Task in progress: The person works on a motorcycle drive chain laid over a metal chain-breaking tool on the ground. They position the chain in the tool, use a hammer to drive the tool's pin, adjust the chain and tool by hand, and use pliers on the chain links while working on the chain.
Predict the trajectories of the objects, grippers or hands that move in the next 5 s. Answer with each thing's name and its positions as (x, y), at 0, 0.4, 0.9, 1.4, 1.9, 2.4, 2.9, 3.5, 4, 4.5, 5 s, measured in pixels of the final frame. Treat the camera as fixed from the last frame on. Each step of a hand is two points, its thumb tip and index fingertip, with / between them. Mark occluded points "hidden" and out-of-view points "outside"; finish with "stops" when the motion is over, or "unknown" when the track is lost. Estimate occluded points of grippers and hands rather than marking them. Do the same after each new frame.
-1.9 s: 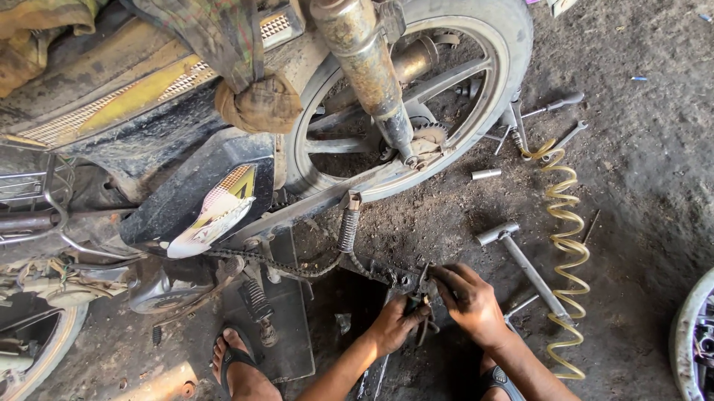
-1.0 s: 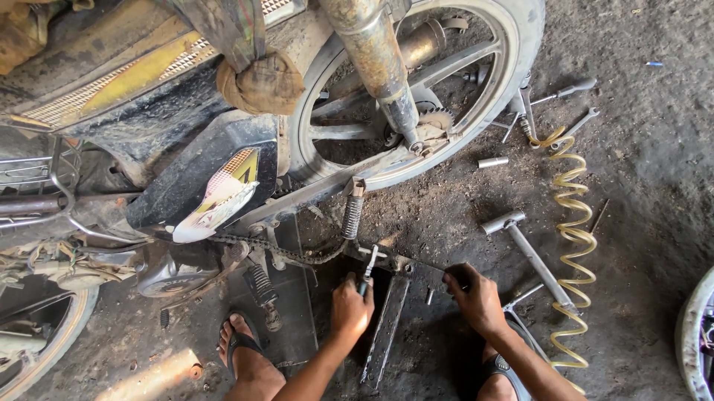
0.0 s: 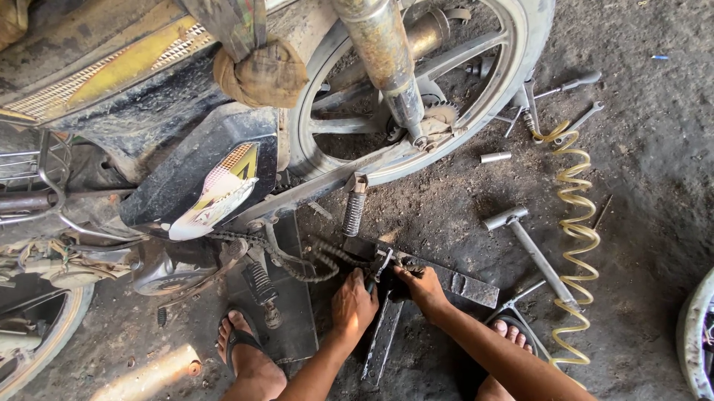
motorcycle drive chain: (326, 273) (320, 286) (308, 272) (310, 271) stops
metal-handled hammer: (532, 248) (532, 248) (532, 248) (532, 248) (532, 248) (532, 248) (532, 248) (532, 248) (532, 248) (522, 232) (421, 267)
pliers gripping a punch pin: (377, 273) (373, 261) (381, 248) (402, 234) (391, 244) (381, 263) (382, 263) (383, 263) (381, 261) (382, 258) (380, 263)
left hand: (374, 286)/(358, 269) (372, 270)/(353, 259) (373, 260)/(367, 244) (389, 245)/(387, 228) (383, 254)/(382, 234) (369, 272)/(361, 251) (369, 274)/(362, 253) (360, 268)/(361, 258) stops
right hand: (397, 269)/(395, 282) (397, 267)/(401, 284) (400, 264)/(400, 281) (400, 268)/(405, 281) (402, 267)/(406, 280) (402, 264)/(408, 283) (403, 263)/(407, 281) (402, 264)/(406, 281) (460, 247)/(460, 249) (532, 253)/(540, 257) (431, 289)/(445, 287)

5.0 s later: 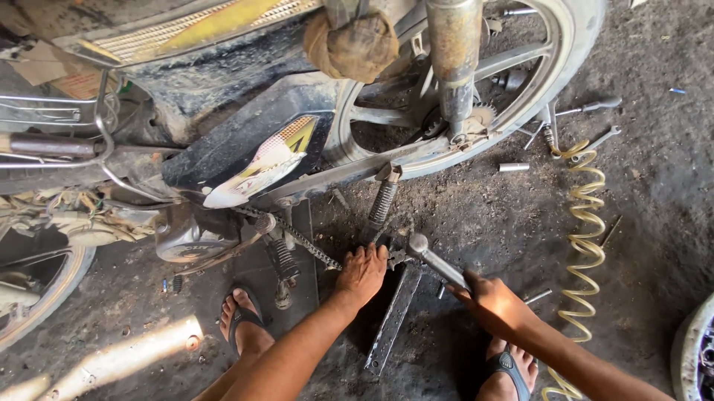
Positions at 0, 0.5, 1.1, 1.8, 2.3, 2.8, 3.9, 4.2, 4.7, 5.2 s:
motorcycle drive chain: (329, 262) (329, 265) (328, 260) (334, 267) (338, 261) (349, 247) (330, 267) (330, 268) (331, 275) (335, 276)
metal-handled hammer: (440, 265) (459, 270) (496, 241) (515, 252) stops
pliers gripping a punch pin: (396, 258) (399, 263) (385, 259) (379, 274) (397, 263) (421, 184) (382, 254) (381, 259) (375, 261) (387, 267)
left hand: (379, 260)/(376, 257) (377, 266)/(375, 259) (379, 270)/(373, 253) (392, 288)/(378, 266) (397, 269)/(391, 252) (409, 205)/(399, 180) (378, 267)/(370, 250) (378, 274)/(370, 256) (381, 281)/(380, 271) (385, 287)/(371, 276)
right hand: (453, 286)/(464, 286) (467, 293)/(477, 281) (507, 260)/(526, 263) (416, 265)/(413, 260) (478, 229)/(474, 235) (426, 269)/(422, 267) (421, 268)/(420, 259) (424, 264)/(420, 262) (416, 277)/(419, 265) (414, 277)/(416, 269)

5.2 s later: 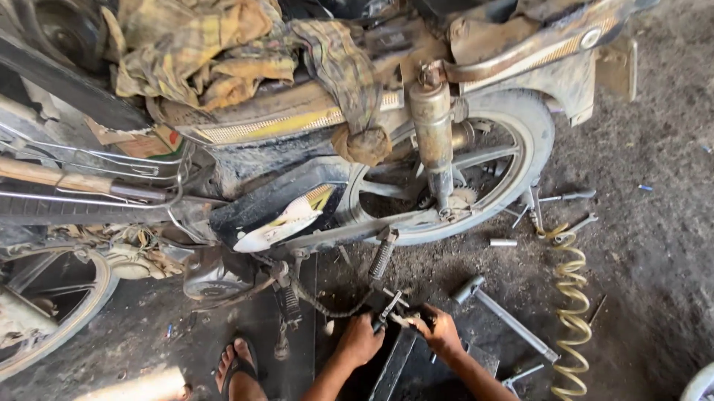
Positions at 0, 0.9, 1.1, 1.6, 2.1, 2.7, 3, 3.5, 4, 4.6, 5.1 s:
metal-handled hammer: (504, 316) (504, 316) (504, 316) (504, 316) (504, 316) (504, 316) (493, 296) (474, 293) (436, 304) (440, 292) (426, 301)
left hand: (383, 330)/(371, 320) (376, 330)/(372, 310) (373, 328)/(374, 306) (375, 323)/(375, 303) (375, 326)/(374, 305) (374, 317)/(375, 302) (372, 317)/(375, 301) (382, 305)/(373, 316) (384, 310)/(376, 311) (378, 315)/(375, 305) (382, 304)/(373, 315)
right hand: (410, 319)/(412, 313) (411, 316)/(412, 309) (410, 314)/(415, 306) (413, 313)/(417, 303) (412, 315)/(419, 303) (458, 311)/(452, 289) (501, 310)/(512, 302) (476, 307)/(483, 309) (442, 317)/(453, 314) (446, 310)/(455, 307) (432, 316)/(447, 318)

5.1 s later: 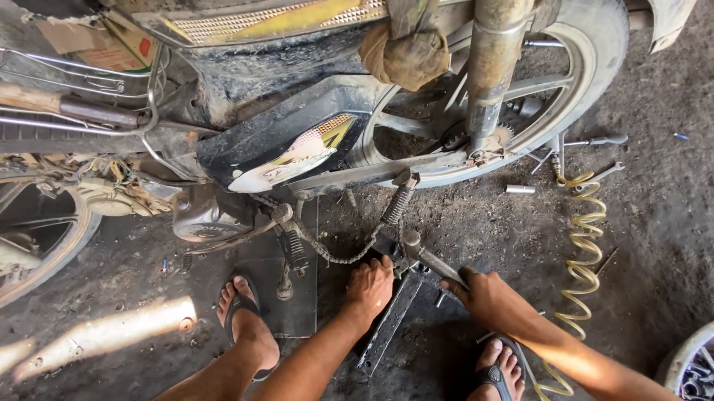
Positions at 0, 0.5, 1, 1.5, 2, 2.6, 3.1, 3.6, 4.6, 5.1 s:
metal-handled hammer: (436, 263) (435, 270) (472, 252) (490, 264) stops
pliers gripping a punch pin: (402, 266) (401, 272) (390, 267) (391, 250) (404, 237) (414, 241) (417, 243) (421, 245) (401, 262) (400, 262)
left hand: (386, 263)/(375, 272) (386, 275)/(380, 262) (389, 278)/(375, 259) (411, 259)/(401, 266) (411, 256)/(402, 259) (413, 256)/(398, 252) (416, 257)/(406, 256) (416, 259)/(412, 251) (387, 277)/(380, 253) (385, 278)/(378, 254)
right hand: (446, 282)/(461, 284) (450, 285)/(463, 284) (461, 258)/(467, 256) (428, 265)/(428, 264) (424, 269)/(425, 269) (420, 271)/(421, 261) (426, 273)/(423, 261) (423, 244)/(423, 242) (427, 246)/(424, 240) (434, 250)/(427, 243)

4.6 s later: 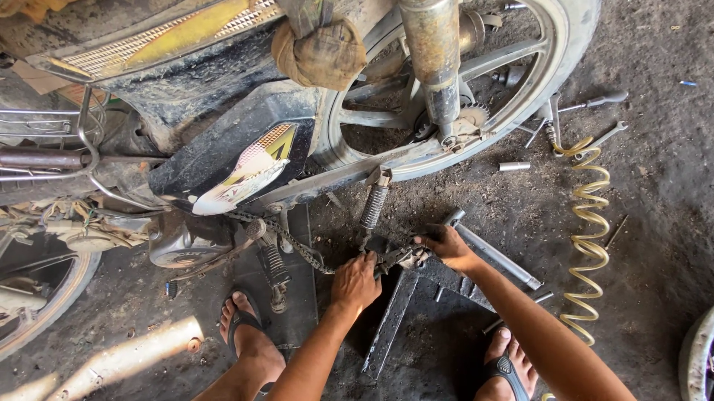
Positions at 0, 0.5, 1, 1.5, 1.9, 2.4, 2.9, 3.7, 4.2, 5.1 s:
metal-handled hammer: (489, 250) (489, 250) (489, 250) (489, 250) (476, 239) (480, 244) (432, 268) (482, 239) (493, 248) (493, 248)
pliers gripping a punch pin: (392, 258) (391, 259) (390, 260) (393, 260) (393, 262) (395, 263) (396, 263) (375, 272) (362, 263) (368, 249)
left hand: (379, 275)/(370, 252) (377, 276)/(369, 252) (376, 278)/(370, 252) (375, 276)/(369, 253) (372, 270)/(370, 262) (370, 269)/(370, 261) (369, 270)/(371, 262) (367, 286)/(357, 269) (375, 275)/(361, 273) (407, 264)/(392, 249)
right hand: (415, 240)/(414, 233) (423, 243)/(417, 236) (421, 246)/(418, 236) (421, 242)/(417, 236) (489, 265)/(509, 254) (490, 276)/(498, 272) (462, 309)/(471, 300) (482, 274)/(494, 267) (440, 262)/(438, 245) (419, 252)/(415, 234)

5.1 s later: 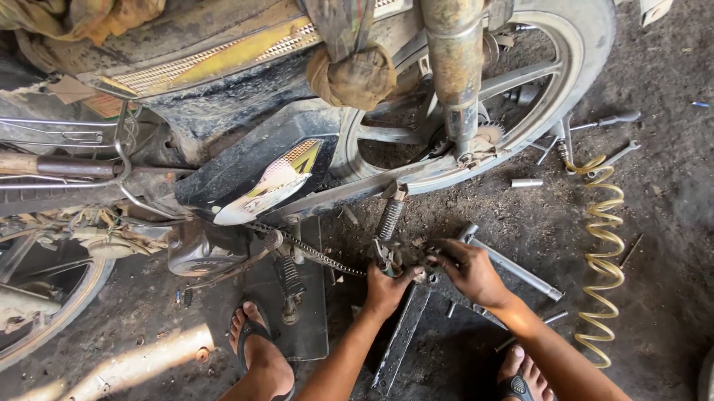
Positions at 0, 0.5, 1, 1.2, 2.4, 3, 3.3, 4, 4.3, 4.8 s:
motorcycle drive chain: (340, 267) (351, 261) (356, 228) (353, 239) (339, 261) stops
metal-handled hammer: (508, 264) (508, 264) (508, 264) (508, 264) (508, 264) (508, 264) (508, 264) (508, 264) (486, 245) (487, 252)
pliers gripping a punch pin: (382, 255) (404, 251) (443, 180) (430, 194) (395, 267) (403, 266) stops
left hand: (421, 271)/(406, 255) (404, 265)/(400, 245) (432, 203)/(419, 177) (417, 211)/(409, 188) (384, 273)/(375, 253) (391, 279)/(383, 255) (389, 283)/(384, 254) (386, 281)/(382, 254) (384, 274)/(381, 265) (383, 271)/(380, 265)
right hand: (434, 258)/(430, 241) (506, 247)/(503, 240) (430, 284)/(428, 277) (422, 275)/(426, 276) (434, 263)/(437, 253) (434, 265)/(439, 254) (433, 266)/(440, 253) (448, 249)/(449, 245) (492, 254)/(501, 238) (489, 268)/(500, 261)

